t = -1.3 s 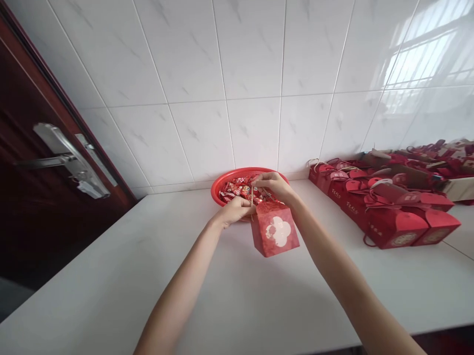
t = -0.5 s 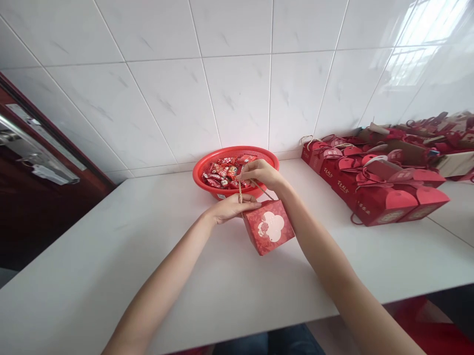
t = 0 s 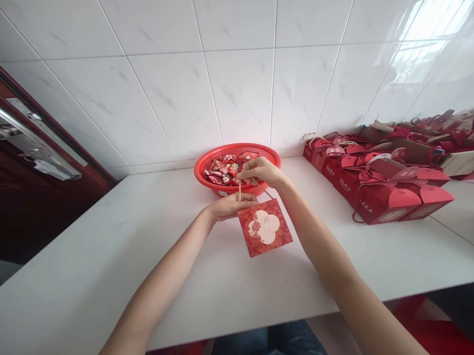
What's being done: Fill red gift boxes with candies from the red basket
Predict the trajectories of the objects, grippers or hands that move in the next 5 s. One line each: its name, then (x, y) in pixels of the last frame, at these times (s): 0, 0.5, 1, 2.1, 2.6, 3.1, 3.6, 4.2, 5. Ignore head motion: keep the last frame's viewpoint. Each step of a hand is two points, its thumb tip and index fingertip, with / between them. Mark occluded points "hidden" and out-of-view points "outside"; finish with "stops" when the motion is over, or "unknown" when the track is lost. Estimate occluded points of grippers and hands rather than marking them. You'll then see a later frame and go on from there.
red gift box with cream flower emblem: (265, 228) (264, 223) (263, 219) (255, 229) (259, 223) (268, 233) (287, 231) (298, 210) (268, 212)
left hand: (262, 205)/(254, 211) (258, 208)/(258, 209) (260, 209)/(253, 207) (259, 210)/(250, 208) (263, 215)/(257, 201) (271, 223)/(270, 204) (278, 236)/(284, 196) (296, 236)/(285, 174) (276, 205)/(271, 192)
right hand: (236, 178)/(246, 179) (235, 179)/(248, 179) (235, 179)/(248, 179) (239, 174)/(247, 175) (250, 196)/(257, 196) (249, 185)/(254, 185) (274, 157)/(274, 159) (295, 135)/(274, 141) (253, 182)/(257, 181)

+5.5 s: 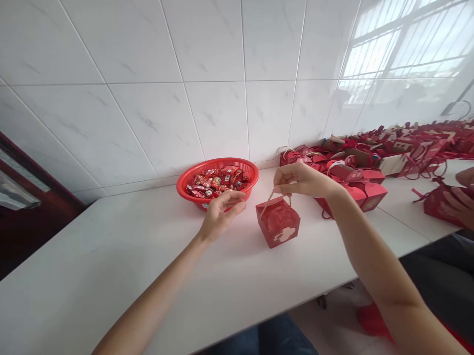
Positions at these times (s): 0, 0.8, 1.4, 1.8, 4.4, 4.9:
red gift box with cream flower emblem: (278, 223) (442, 222) (402, 190) (395, 193) hidden hidden
left hand: (247, 203)/(245, 198) (271, 261)/(268, 269) stops
right hand: (273, 192)/(278, 190) (463, 178)/(467, 189) (403, 158)/(409, 161) (389, 162)/(393, 165) unknown

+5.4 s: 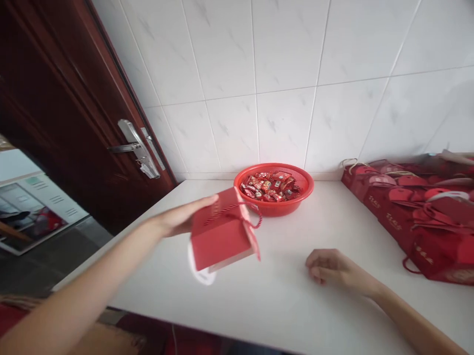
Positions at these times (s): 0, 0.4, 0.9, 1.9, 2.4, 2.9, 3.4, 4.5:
red gift box with red cord handles: hidden (274, 231) (267, 232) (255, 230) (256, 233) stops
right hand: (309, 268)/(308, 270) (316, 233)/(304, 209) (286, 220)/(280, 212) (265, 239)/(257, 245) (271, 255)/(257, 243) (273, 199)/(275, 195) (271, 184)/(269, 179) (275, 179)/(274, 176)

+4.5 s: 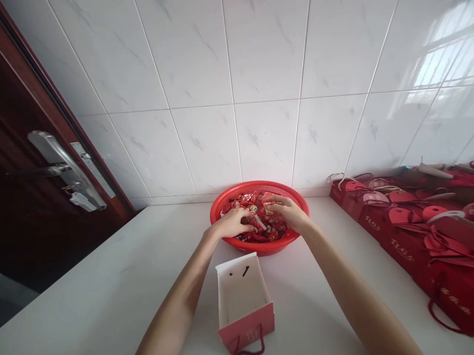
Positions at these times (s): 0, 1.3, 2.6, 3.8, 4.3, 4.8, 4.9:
left hand: (255, 227)/(252, 227) (241, 234)/(253, 229) (248, 219)/(256, 209) (242, 215)/(242, 215) (244, 210)/(240, 198) (242, 208)/(244, 202) (241, 212)/(244, 206)
right hand: (266, 208)/(264, 203) (267, 209)/(267, 203) (261, 220)/(258, 213) (263, 210)/(266, 205) (263, 211)/(265, 206) (262, 217)/(266, 211) (263, 211)/(268, 207)

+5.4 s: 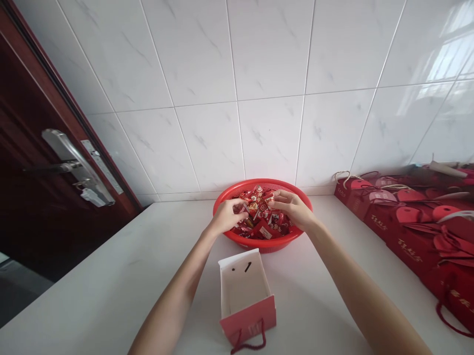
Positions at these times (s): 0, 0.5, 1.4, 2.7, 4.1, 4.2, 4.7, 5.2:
red snack packet with yellow picture: hidden hidden hidden (263, 215) (272, 223) stops
left hand: (248, 215)/(250, 205) (239, 200)/(240, 193) (252, 214)/(257, 206) (250, 221)/(255, 212) (253, 211)/(250, 199) (254, 212)/(250, 201) (251, 206)/(250, 204) (248, 205)/(246, 200)

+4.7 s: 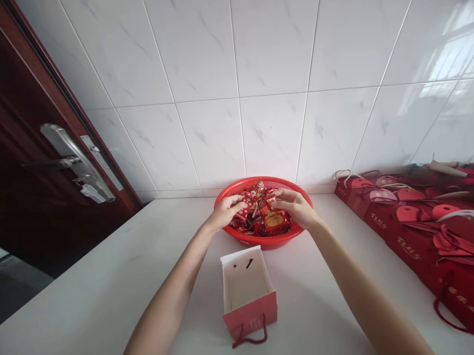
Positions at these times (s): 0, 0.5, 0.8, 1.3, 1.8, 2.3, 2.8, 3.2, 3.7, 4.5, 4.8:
red gift box with red cord handles: (248, 294) (248, 294) (248, 294) (248, 294) (248, 294) (254, 297) (254, 301) (247, 284) (248, 286) (253, 289) (251, 289)
red candy packet with white dots: (245, 208) (242, 208) (241, 247) (242, 281) (236, 293) hidden hidden hidden hidden hidden hidden
red and gold candy packet: hidden hidden hidden hidden (239, 258) (262, 280) (249, 298) (244, 281) (244, 281) hidden hidden
left hand: (253, 203)/(251, 202) (250, 203)/(247, 197) (246, 241)/(244, 238) (241, 285)/(245, 285) (230, 288)/(238, 275) (221, 290)/(244, 259) (223, 299)/(246, 283) (234, 277)/(252, 248) (219, 274)/(230, 278) (249, 286)/(247, 265) (233, 299)/(249, 255)
right hand: (272, 204)/(273, 200) (271, 203)/(272, 200) (272, 202)/(273, 200) (271, 203)/(273, 199) (267, 278)/(256, 267) (269, 269)/(251, 276) (258, 289)/(236, 291) (276, 261)/(271, 268) (264, 291)/(278, 282) (260, 287)/(259, 280) (266, 283)/(262, 283)

